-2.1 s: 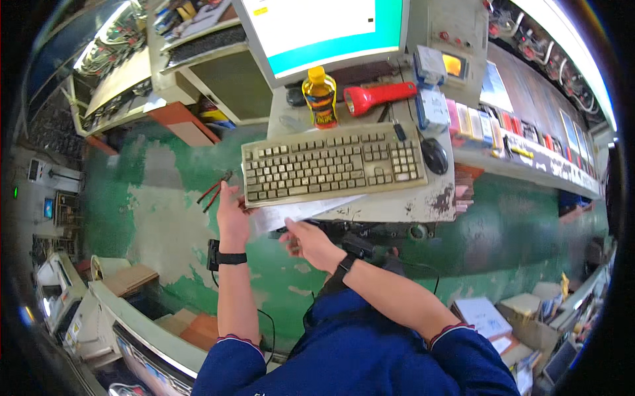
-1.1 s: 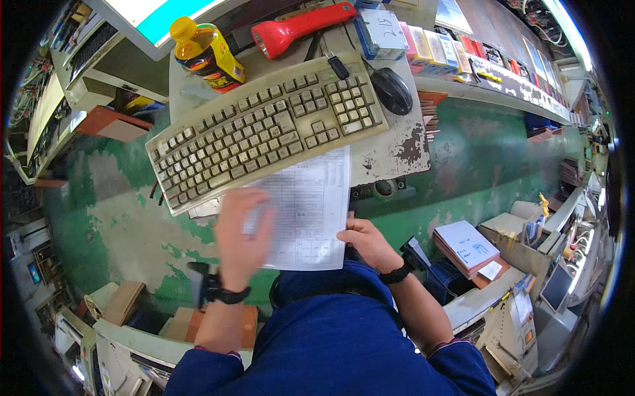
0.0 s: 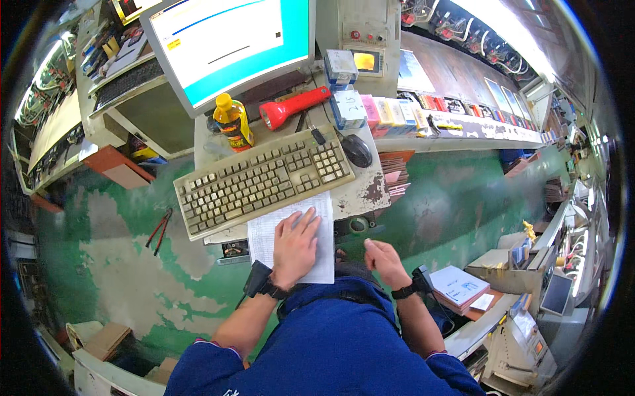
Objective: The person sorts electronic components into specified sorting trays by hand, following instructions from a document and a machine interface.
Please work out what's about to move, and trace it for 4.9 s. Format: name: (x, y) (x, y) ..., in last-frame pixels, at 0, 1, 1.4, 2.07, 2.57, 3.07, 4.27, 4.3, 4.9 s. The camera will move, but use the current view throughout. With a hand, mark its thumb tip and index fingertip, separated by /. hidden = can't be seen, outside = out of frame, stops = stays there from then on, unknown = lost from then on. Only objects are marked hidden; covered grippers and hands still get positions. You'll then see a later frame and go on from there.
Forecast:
pink plastic case: (370, 110) (370, 110) (370, 110) (370, 110) (370, 110) (370, 110) (367, 107) (367, 107) (357, 125)
left hand: (316, 241)/(319, 219) (381, 282)/(377, 284) (358, 344)/(354, 344) (370, 324)/(368, 324) (384, 329)/(382, 331) (394, 332)/(392, 333) (386, 318)/(383, 319) (386, 313)/(382, 315) (369, 155)/(358, 154)
right hand: (363, 246)/(368, 257) (419, 171)/(420, 172) (410, 123)/(407, 128) (408, 121)/(407, 124) (398, 110)/(402, 102) (366, 127)/(359, 101) (373, 119)/(369, 99) (372, 120)/(367, 99) (360, 122)/(350, 114)

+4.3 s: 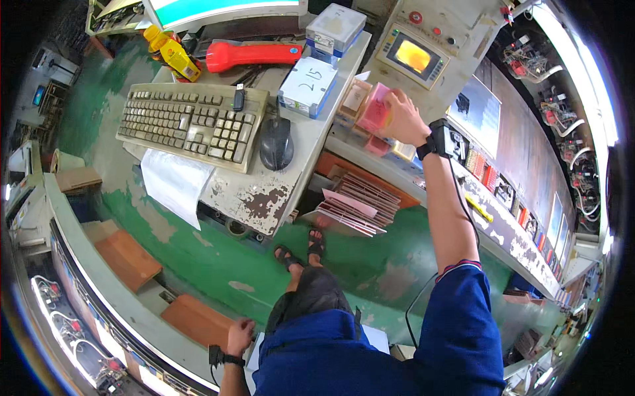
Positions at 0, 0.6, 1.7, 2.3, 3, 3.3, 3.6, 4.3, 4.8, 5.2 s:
yellow plastic case marked 0.4: hidden hidden (345, 212) (348, 284) (404, 251) (429, 203) (449, 179) (464, 181) (457, 185) (452, 184)
blue perforated tray of drill bits: hidden hidden (355, 228) (357, 293) (425, 266) (456, 225) (473, 203) (481, 207) (476, 209) (473, 208)
pink plastic case: (375, 109) (355, 126) (357, 111) stops
left hand: (252, 325)/(250, 322) (347, 167)/(340, 158) (320, 224)/(328, 215) (329, 269)/(340, 264) (384, 244)/(391, 231) (425, 205)/(442, 193) (451, 173)/(445, 169) (471, 174)/(456, 177) (462, 179)/(447, 180) (457, 177)/(442, 180)
right hand: (375, 130)/(386, 102) (361, 123)/(365, 110) (380, 219)/(374, 186) (394, 285)/(387, 272) (417, 285)/(437, 251) (455, 245)/(464, 212) (486, 203)/(476, 196) (472, 166)/(469, 169) (465, 153)/(466, 152) (466, 155)/(465, 154)

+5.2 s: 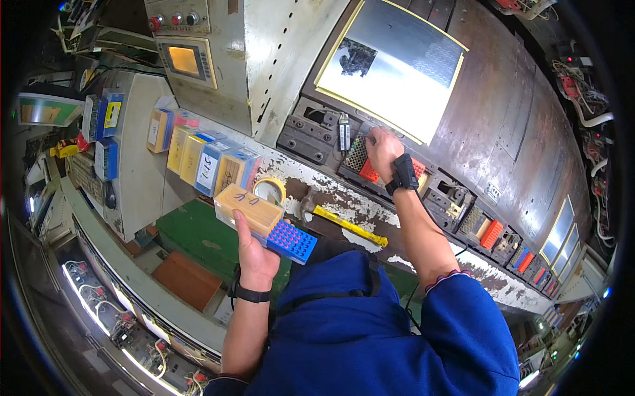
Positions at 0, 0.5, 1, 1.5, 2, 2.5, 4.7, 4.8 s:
yellow plastic case marked 0.4: (248, 211) (246, 203) (243, 208) (241, 205) (239, 197) (204, 230) (102, 231) (102, 231)
blue perforated tray of drill bits: (292, 242) (293, 230) (285, 239) (283, 234) (281, 227) (243, 269) (114, 250) (114, 249)
left hand: (230, 211)/(252, 199) (235, 205)/(254, 183) (232, 210)/(249, 193) (228, 206)/(247, 193) (227, 196)/(246, 184) (189, 243)/(224, 218) (96, 235)/(108, 227) (96, 236)/(108, 227)
right hand: (369, 139)/(371, 137) (309, 222)/(308, 220) (368, 150)/(371, 147) (371, 141)/(375, 141) (368, 140)/(371, 140) (364, 154)/(364, 159) (118, 222)/(114, 215) (118, 222)/(114, 214)

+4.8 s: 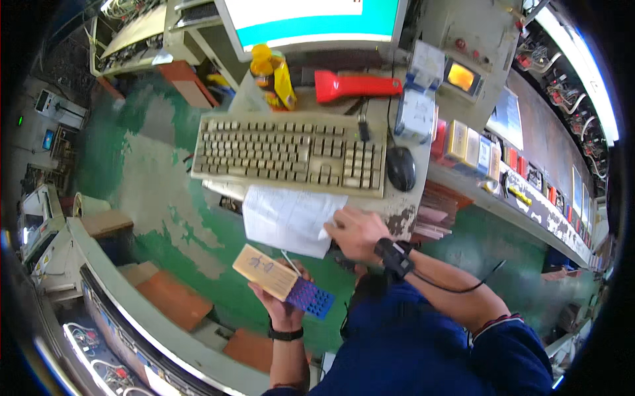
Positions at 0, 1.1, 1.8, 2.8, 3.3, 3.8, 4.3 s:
yellow plastic case marked 0.4: (265, 271) (260, 279) (353, 273) (505, 167) (500, 145) (495, 144) (495, 147)
blue perforated tray of drill bits: (310, 298) (306, 302) (400, 296) (515, 203) (513, 175) stops
left hand: (244, 284)/(285, 263) (241, 292)/(280, 270) (341, 299)/(356, 267) (502, 168)/(508, 174) (498, 145)/(504, 152) (493, 143)/(496, 149) (496, 145)/(491, 150)
right hand: (340, 240)/(330, 229) (341, 237)/(333, 229) (423, 286)/(418, 280) (508, 165)/(508, 165) (503, 155)/(504, 155) (507, 157)/(506, 156) (515, 165)/(514, 167)

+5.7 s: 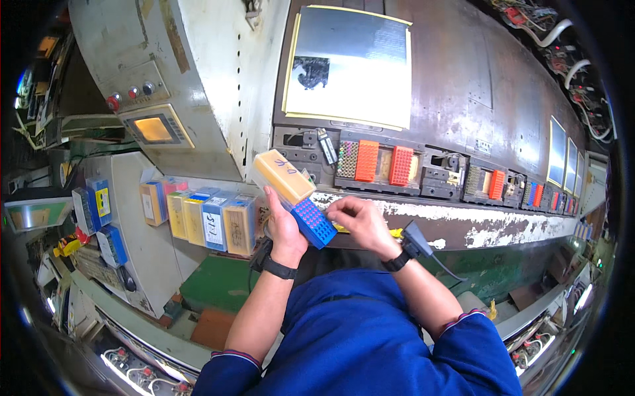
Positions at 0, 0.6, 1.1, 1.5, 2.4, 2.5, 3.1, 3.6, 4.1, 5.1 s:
yellow plastic case marked 0.4: (284, 176) (399, 190) (524, 209) (543, 195) (550, 191) (551, 189) (552, 185) (549, 190) (545, 187) (549, 192)
blue perforated tray of drill bits: (314, 223) (405, 240) (509, 237) (536, 219) (549, 215) (549, 213) (551, 208) (548, 212) stops
left hand: (262, 189)/(284, 178) (389, 199)/(405, 194) (522, 205)/(520, 215) (542, 191)/(542, 203) (552, 194)/(549, 196) (552, 191)/(549, 193) (555, 189)/(549, 189) (552, 193)/(545, 194) (547, 191)/(543, 192) (551, 196)/(545, 195)
right hand: (333, 212)/(331, 209) (443, 222)/(441, 221) (522, 255)/(522, 255) (536, 237)/(536, 238) (548, 192)/(548, 191) (548, 192)/(549, 192) (553, 206)/(552, 205) (551, 201)/(551, 201) (548, 194)/(548, 194) (553, 205)/(552, 205)

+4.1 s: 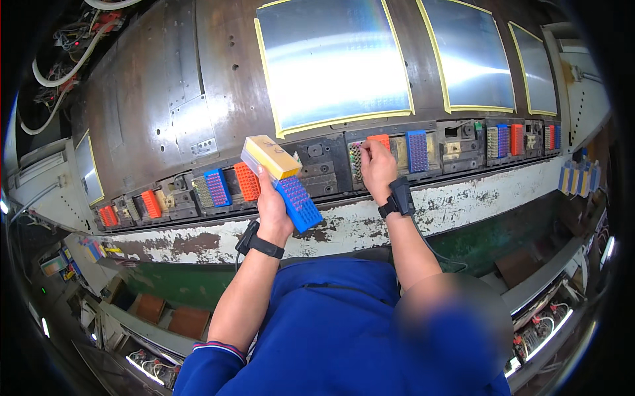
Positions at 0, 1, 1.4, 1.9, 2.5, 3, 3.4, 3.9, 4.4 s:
yellow plastic case marked 0.4: (271, 157) (275, 165) (270, 162) (268, 157) (275, 163) (275, 163) (273, 156) (305, 153) (424, 141)
blue perforated tray of drill bits: (298, 203) (308, 210) (299, 208) (297, 204) (312, 209) (306, 208) (302, 201) (338, 204) (441, 191)
left hand: (258, 169)/(286, 163) (268, 176)/(289, 169) (260, 174)/(282, 168) (257, 170)/(282, 164) (268, 175)/(288, 167) (265, 174)/(292, 168) (260, 165)/(292, 161) (292, 163)/(323, 158) (421, 151)/(429, 149)
right hand: (363, 149)/(366, 146) (348, 178)/(346, 179) (365, 149)/(368, 148) (363, 154)/(364, 152) (323, 214)/(321, 212) (367, 154)/(369, 152) (363, 157)/(365, 156) (353, 198)/(350, 195) (460, 178)/(458, 176)

